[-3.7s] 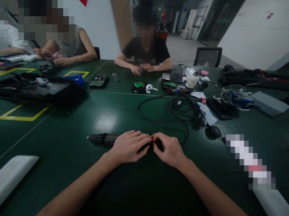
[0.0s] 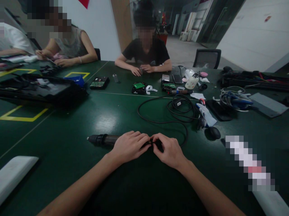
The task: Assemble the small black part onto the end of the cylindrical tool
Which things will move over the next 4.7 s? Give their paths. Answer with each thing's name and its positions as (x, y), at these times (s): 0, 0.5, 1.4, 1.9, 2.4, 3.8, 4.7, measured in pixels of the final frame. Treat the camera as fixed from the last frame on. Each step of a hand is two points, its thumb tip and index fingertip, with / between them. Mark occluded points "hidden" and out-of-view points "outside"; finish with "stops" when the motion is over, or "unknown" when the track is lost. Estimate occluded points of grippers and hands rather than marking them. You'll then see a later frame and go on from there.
right hand: (155, 145)/(153, 142) (155, 144)/(153, 142) (155, 145)/(153, 142) (155, 145)/(153, 142) (155, 145)/(153, 142) (159, 139)/(150, 131) (155, 144)/(153, 142)

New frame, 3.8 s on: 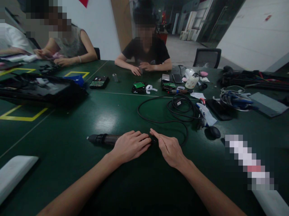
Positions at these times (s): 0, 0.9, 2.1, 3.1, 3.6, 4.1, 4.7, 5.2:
right hand: (159, 138)/(150, 130) (155, 143)/(153, 141) stops

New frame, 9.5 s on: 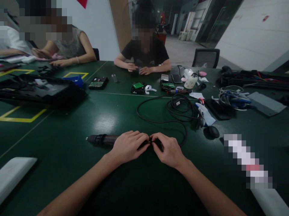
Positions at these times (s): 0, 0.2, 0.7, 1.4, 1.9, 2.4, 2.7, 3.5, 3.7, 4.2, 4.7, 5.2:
left hand: (147, 144)/(148, 140) (148, 146)/(149, 140) (149, 146)/(148, 139) (149, 144)/(155, 138) (149, 145)/(155, 137) (149, 146)/(156, 138) (150, 144)/(155, 137) (149, 146)/(156, 137) (149, 147)/(156, 137) (148, 147)/(157, 138) (148, 147)/(157, 136) (149, 145)/(157, 135)

